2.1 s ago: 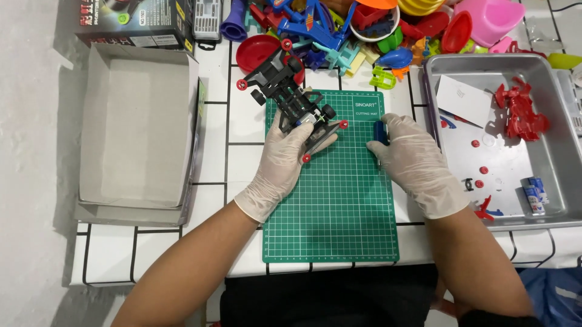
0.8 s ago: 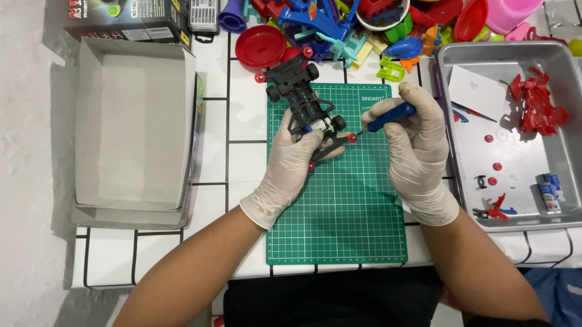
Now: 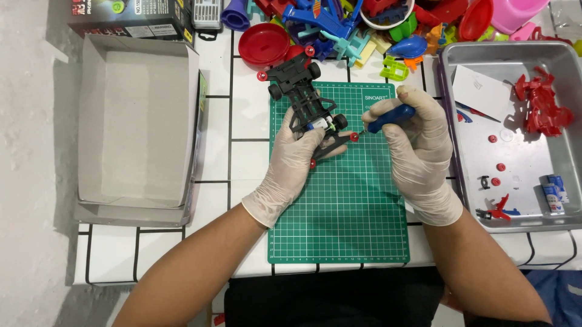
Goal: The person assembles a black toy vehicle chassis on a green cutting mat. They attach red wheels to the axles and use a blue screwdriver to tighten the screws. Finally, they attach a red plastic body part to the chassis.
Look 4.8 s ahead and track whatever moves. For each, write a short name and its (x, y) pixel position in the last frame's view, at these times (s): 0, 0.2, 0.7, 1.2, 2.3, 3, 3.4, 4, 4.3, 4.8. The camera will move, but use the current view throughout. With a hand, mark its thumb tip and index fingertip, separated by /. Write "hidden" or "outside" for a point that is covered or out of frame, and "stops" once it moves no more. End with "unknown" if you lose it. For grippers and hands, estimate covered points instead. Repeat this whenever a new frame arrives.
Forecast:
blue screwdriver: (387, 120) (386, 121) (387, 122) (401, 121) (354, 151) (356, 151) (357, 150) (355, 151) (350, 153) (351, 153)
right hand: (387, 124)/(401, 91) (381, 125)/(399, 95) (374, 123)/(404, 102) (390, 122)/(428, 98) (346, 156)/(359, 128) (336, 159)/(367, 134) (340, 155)/(366, 127) (342, 157)/(364, 126) (341, 159)/(354, 125) (330, 161)/(357, 137)

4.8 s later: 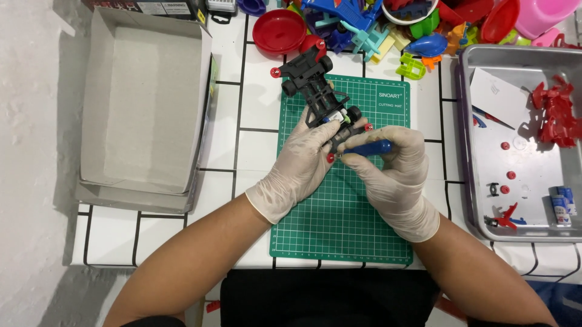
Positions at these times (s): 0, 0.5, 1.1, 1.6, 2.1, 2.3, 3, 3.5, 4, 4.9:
black toy car chassis with red rollers: (321, 98) (329, 102) (372, 142) (371, 140) (372, 141) (372, 141) (370, 141) (371, 141) (375, 153) (374, 153)
blue screwdriver: (365, 150) (384, 142) (476, 98) (469, 98) (468, 98) (466, 98) (464, 100) (478, 102) (425, 111) (420, 113)
left hand: (340, 118)/(336, 94) (345, 125)/(342, 100) (376, 166)/(383, 128) (375, 165)/(382, 126) (376, 165)/(383, 126) (376, 164)/(382, 125) (373, 165)/(382, 125) (374, 165)/(381, 126) (376, 177)/(383, 132) (377, 177)/(385, 132)
right hand: (342, 156)/(372, 133) (365, 143)/(391, 122) (477, 99)/(523, 73) (472, 102)/(508, 76) (471, 100)/(503, 78) (468, 101)/(503, 78) (454, 93)/(497, 91) (469, 88)/(508, 94) (421, 117)/(443, 99) (413, 114)/(434, 101)

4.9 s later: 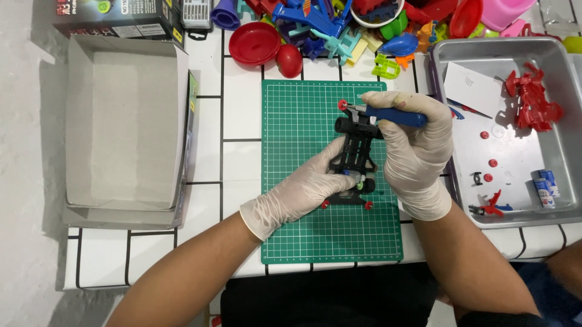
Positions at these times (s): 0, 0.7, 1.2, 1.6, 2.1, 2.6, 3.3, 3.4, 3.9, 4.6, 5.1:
black toy car chassis with red rollers: (355, 155) (348, 169) (345, 171) (347, 171) (346, 171) (342, 170) (343, 173) (343, 173) (342, 175) stops
blue screwdriver: (388, 114) (381, 135) (373, 150) (381, 152) (377, 151) (377, 149) (374, 153) (373, 153) (373, 154) (369, 156) (370, 159)
left hand: (359, 179)/(364, 135) (346, 151)/(356, 131) (328, 138)/(340, 162) (329, 138)/(351, 139) (326, 137)/(350, 143) (325, 135)/(348, 123) (326, 138)/(347, 128) (328, 138)/(348, 127) (330, 139)/(350, 133) (332, 138)/(343, 126) (330, 139)/(341, 127)
right hand: (382, 116)/(400, 103) (375, 138)/(394, 125) (365, 156)/(382, 143) (373, 158)/(393, 144) (369, 157)/(386, 144) (370, 155)/(388, 142) (365, 159)/(384, 146) (368, 160)/(384, 145) (368, 159)/(385, 145) (350, 156)/(370, 153) (347, 158)/(372, 150)

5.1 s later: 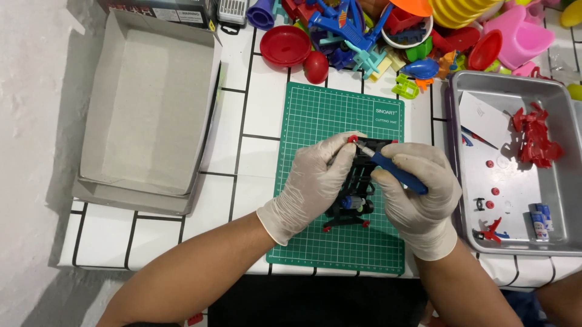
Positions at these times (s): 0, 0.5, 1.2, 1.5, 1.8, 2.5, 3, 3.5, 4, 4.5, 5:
black toy car chassis with red rollers: (358, 183) (357, 182) (354, 184) (354, 184) (352, 182) (351, 179) (355, 187) (354, 198) (357, 193) stops
blue screwdriver: (392, 168) (388, 170) (384, 182) (389, 172) (391, 152) (389, 139) hidden hidden hidden (381, 139) (381, 139)
left hand: (354, 145)/(365, 135) (353, 146)/(362, 136) (348, 150)/(361, 139) (349, 148)/(362, 141) (352, 145)/(358, 139) (351, 137)/(355, 137) (359, 146)/(365, 150) (359, 157)/(366, 162) (361, 170)/(363, 151) (371, 168)/(369, 142) (373, 169)/(371, 140)
right hand: (370, 165)/(395, 160) (385, 168)/(394, 160) (383, 179)/(390, 163) (393, 170)/(396, 155) (390, 148)/(389, 140) (395, 142)/(394, 128) (357, 145)/(352, 138) (355, 154)/(356, 149) (359, 151)/(364, 146) (363, 151)/(369, 146) (366, 147)/(370, 147)

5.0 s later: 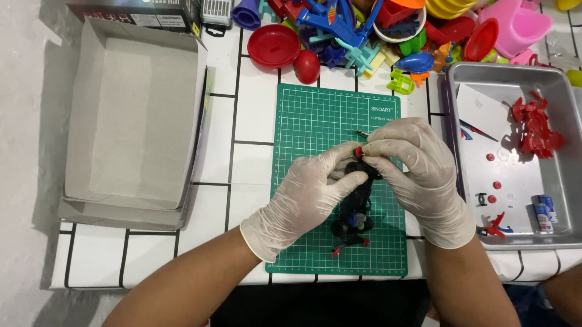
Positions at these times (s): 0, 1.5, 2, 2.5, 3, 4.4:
black toy car chassis with red rollers: (356, 199) (357, 202) (357, 199) (359, 202) (359, 195) (355, 187)
blue screwdriver: (378, 140) (378, 140) (378, 140) (378, 140) (378, 140) (399, 136)
left hand: (370, 174)/(368, 143) (372, 177)/(370, 144) (369, 174)/(367, 142) (371, 177)/(373, 147) (364, 171)/(362, 144) (353, 161)/(355, 136)
right hand: (363, 152)/(366, 151) (356, 151)/(364, 151) (359, 153)/(362, 144) (358, 151)/(364, 152) (388, 135)/(383, 123) (406, 144)/(419, 118)

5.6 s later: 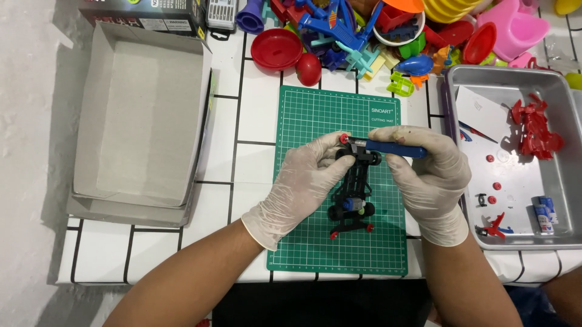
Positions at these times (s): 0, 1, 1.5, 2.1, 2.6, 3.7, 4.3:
black toy car chassis with red rollers: (355, 184) (354, 184) (356, 185) (355, 184) (355, 186) (350, 173) (357, 174)
blue screwdriver: (388, 147) (394, 136) (387, 134) (387, 129) (386, 128) (510, 174) (532, 165)
left hand: (353, 158)/(357, 136) (353, 158)/(355, 134) (353, 158)/(358, 140) (360, 158)/(354, 132) (360, 159)/(356, 134) (346, 156)/(343, 132) (350, 157)/(348, 129)
right hand: (386, 153)/(400, 138) (398, 141)/(412, 119) (388, 137)/(401, 112) (384, 128)/(399, 101) (383, 132)/(403, 83) (520, 187)/(511, 167) (537, 174)/(557, 156)

